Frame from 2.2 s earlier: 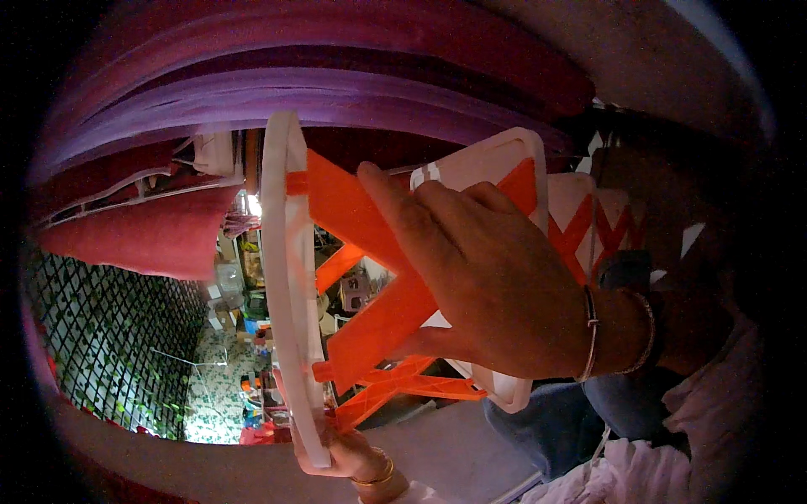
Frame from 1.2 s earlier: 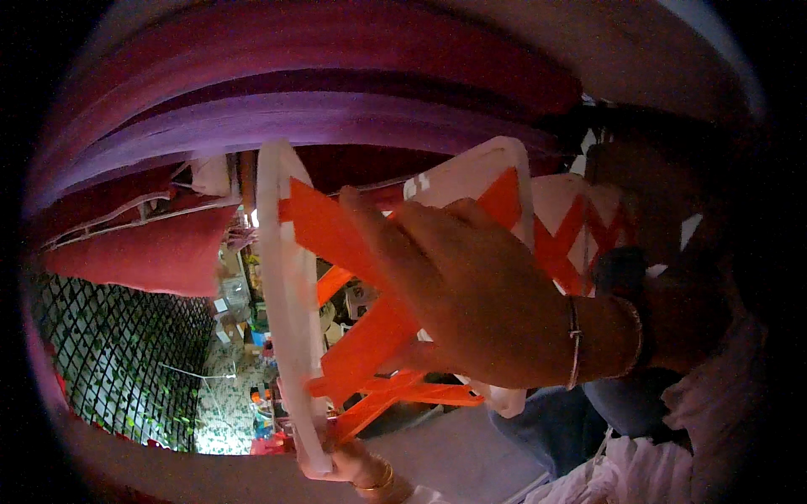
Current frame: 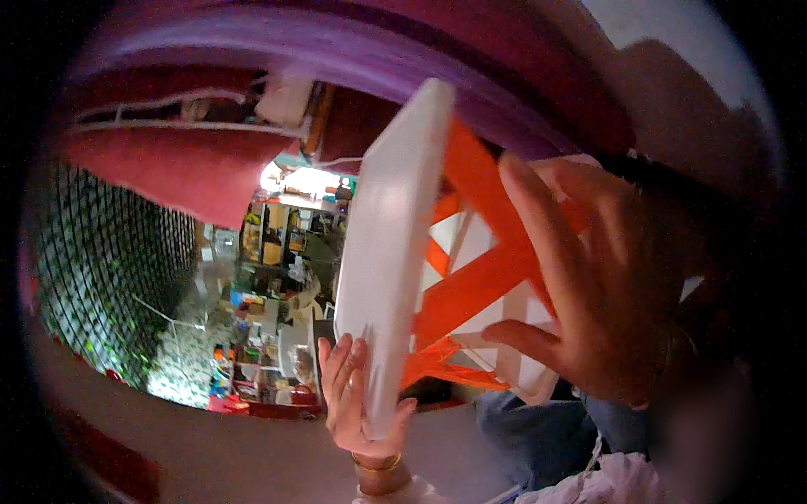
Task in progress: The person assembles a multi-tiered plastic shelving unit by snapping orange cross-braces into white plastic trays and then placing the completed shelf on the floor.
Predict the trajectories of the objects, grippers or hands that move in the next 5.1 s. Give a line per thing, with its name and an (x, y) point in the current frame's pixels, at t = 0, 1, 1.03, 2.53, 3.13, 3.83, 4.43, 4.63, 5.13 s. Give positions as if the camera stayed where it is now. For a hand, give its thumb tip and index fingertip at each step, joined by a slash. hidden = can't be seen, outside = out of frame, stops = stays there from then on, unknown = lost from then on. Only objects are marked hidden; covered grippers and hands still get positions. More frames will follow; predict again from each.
white and orange tiered shelf unit: (504, 290) (430, 350) (431, 349) (446, 336) (485, 302) (491, 305) (484, 301) (482, 302) (469, 310)
white plastic tray: (391, 258) (353, 311) (349, 315) (423, 265) (355, 268) (331, 288) (345, 298) (344, 305) (341, 304)
left hand: (414, 401)/(348, 352) (469, 371)/(408, 310) (465, 369)/(408, 308) (431, 360)/(394, 308) (437, 274)/(377, 250) (423, 283)/(371, 267) (425, 285)/(374, 261) (416, 291)/(376, 268) (390, 324)/(371, 314)
right hand: (469, 345)/(433, 271) (426, 427)/(365, 386) (417, 425)/(356, 382) (363, 203)/(383, 173) (337, 182)/(362, 184) (333, 179)/(358, 175) (338, 191)/(367, 192) (337, 197)/(364, 199) (343, 183)/(366, 187)

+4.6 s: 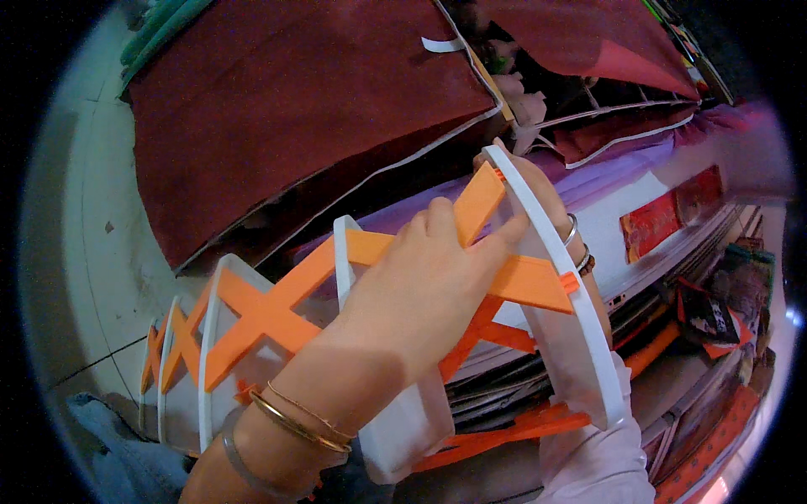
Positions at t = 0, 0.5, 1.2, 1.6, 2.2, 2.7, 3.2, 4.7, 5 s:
white and orange tiered shelf unit: (309, 315) (313, 316) (306, 315) (301, 312) (299, 315) (299, 315) (299, 316) (368, 387) (356, 379)
white plastic tray: (561, 292) (560, 299) (550, 292) (544, 292) (542, 293) (546, 292) (543, 291) (533, 298) (525, 294)
left hand: (464, 273)/(499, 223) (518, 299)/(535, 275) (500, 308)/(528, 281) (497, 314)/(523, 284) (498, 316)/(524, 285) (500, 314)/(529, 281) (502, 312)/(529, 272) (473, 311)/(460, 194) (487, 311)/(457, 185)
right hand: (504, 146)/(484, 170) (494, 144)/(481, 169) (501, 139)/(487, 163) (503, 134)/(487, 159) (507, 134)/(489, 162) (507, 134)/(488, 158) (500, 136)/(482, 159) (497, 143)/(485, 153) (593, 246)/(557, 182)

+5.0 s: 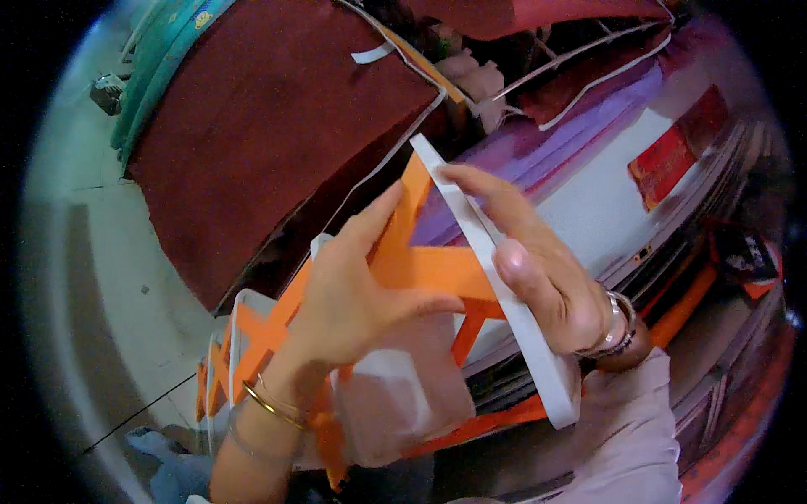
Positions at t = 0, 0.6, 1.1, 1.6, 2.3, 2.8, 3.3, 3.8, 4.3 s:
white and orange tiered shelf unit: (378, 378) (344, 355) (340, 359) (334, 381) (323, 331) (320, 330) (327, 333) (321, 329) (327, 333)
white plastic tray: (498, 277) (468, 247) stops
orange cross-brace: (328, 435) (328, 435) (345, 468) (361, 458) (342, 467) outside (451, 491) (423, 487) (408, 475)
left hand: (449, 303)/(399, 187) (414, 251)/(375, 149) (140, 268)/(160, 263) (312, 401)/(311, 401) (233, 313)/(252, 328) (233, 351)/(245, 332) (362, 418)/(367, 403) (378, 413)/(396, 414) (355, 399)/(374, 415)
right hand: (521, 222)/(480, 158) (542, 463)/(556, 442) (322, 458)/(317, 436) (329, 466)/(338, 425) (320, 469)/(333, 454) outside/(396, 501) (435, 492)/(424, 470) (400, 490)/(396, 471) (392, 491)/(382, 462)

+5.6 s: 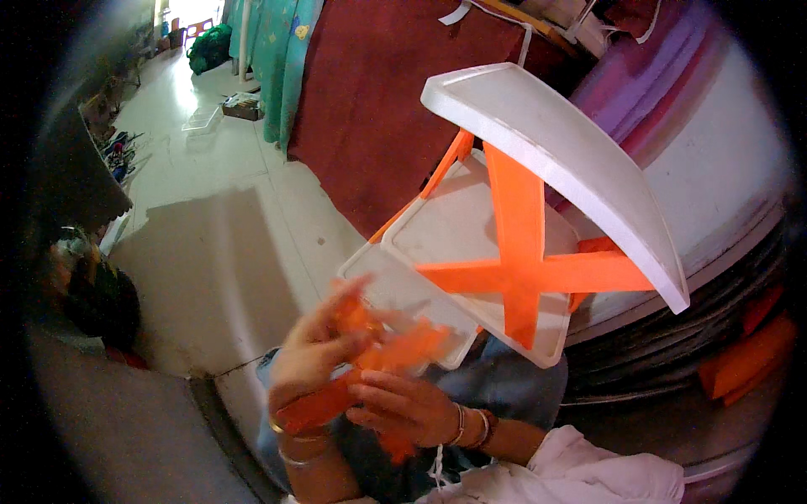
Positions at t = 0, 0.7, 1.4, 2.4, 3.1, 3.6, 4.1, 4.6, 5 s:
white and orange tiered shelf unit: (467, 252) (466, 280) (439, 290) (456, 237) (454, 251) stops
orange cross-brace: (372, 372) (258, 378) (258, 378) (258, 378) (258, 378) (274, 382) (280, 376) (464, 404) (521, 374)
left hand: (353, 327)/(346, 280) (217, 325)/(197, 313) (347, 310)/(331, 288) (373, 284)/(358, 268) (370, 306)/(344, 286) (178, 471)/(138, 443) (188, 418)/(159, 394) (434, 426)/(433, 398) (470, 409)/(470, 386)
right hand: (379, 419)/(359, 397) (514, 355)/(514, 340) (464, 306)/(461, 292) (518, 294)/(500, 278) (455, 351)/(442, 343) (280, 391)/(284, 363) (282, 387)/(282, 368) (441, 408)/(441, 402) (476, 406)/(467, 385)

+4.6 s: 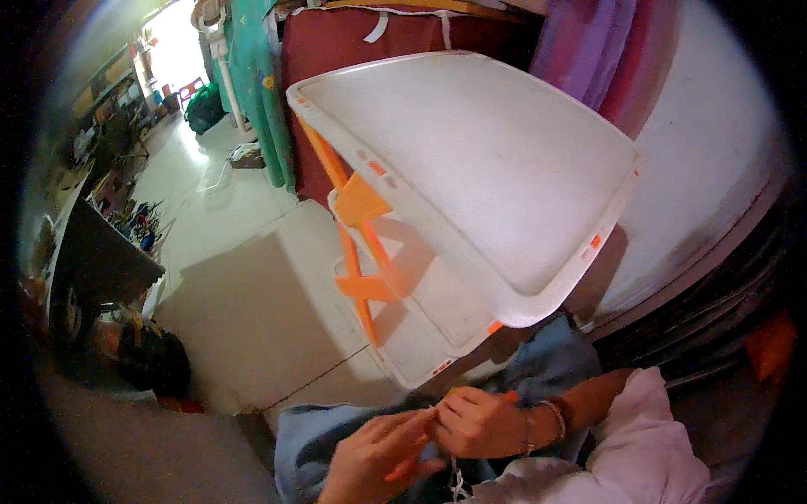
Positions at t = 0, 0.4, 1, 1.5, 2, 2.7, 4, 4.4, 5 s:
white and orange tiered shelf unit: (416, 277) (416, 277) (416, 277) (416, 277) (420, 282) (403, 287) (425, 286) (430, 329) (512, 274)
orange cross-brace: (441, 435) (521, 393) (542, 375) (527, 348) (486, 354) (466, 356) (489, 342) (486, 329) (485, 331)
left hand: (426, 452)/(426, 425) (482, 427)/(482, 404) (521, 434)/(514, 397) (457, 400)/(454, 380) (432, 380)/(444, 375) (443, 378)/(442, 372) (438, 370)/(414, 368) (413, 375)/(384, 366) (407, 323)/(410, 314)
right hand: (446, 430)/(445, 425) (490, 423)/(483, 401) (516, 393)/(517, 356) (510, 364)/(526, 336) (509, 345)/(522, 316) (495, 348)/(508, 328) (503, 331)/(493, 322) (488, 341)/(483, 323) (470, 338)/(465, 330)

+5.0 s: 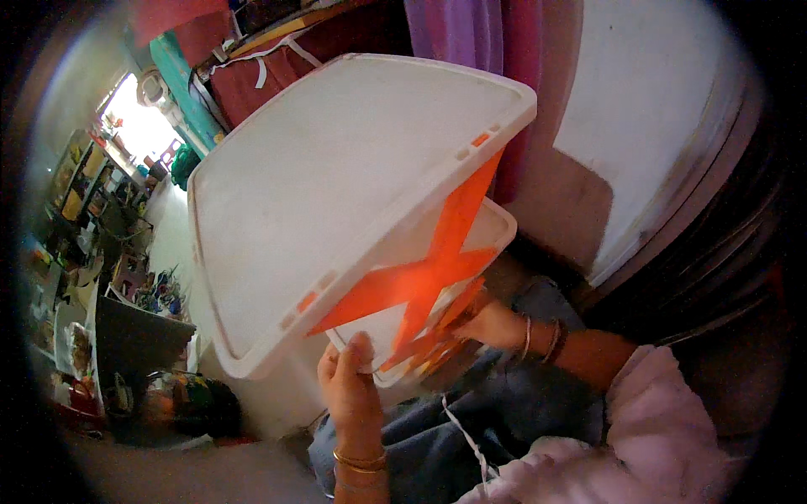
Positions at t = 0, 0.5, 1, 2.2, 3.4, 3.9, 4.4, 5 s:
white and orange tiered shelf unit: (422, 283) (405, 277) (394, 281) (401, 299) (367, 298) (344, 306) (347, 309) (413, 250)
orange cross-brace: (441, 330) (441, 335) (436, 336) (438, 329) (396, 334) (422, 329) (422, 333) (430, 315)
left hand: (357, 341)/(363, 331) (320, 353)/(330, 347) (323, 345)/(331, 340) (313, 347)/(321, 340) (288, 366)/(296, 351) (292, 377)/(272, 361) (308, 385)/(277, 367) (422, 360)/(390, 340)
right hand: (442, 334)/(436, 326) (438, 335)/(433, 330) (440, 335)/(435, 328) (431, 340)/(429, 330) (409, 349)/(405, 331) (423, 338)/(415, 329) (423, 345)/(412, 333) (433, 328)/(434, 312)

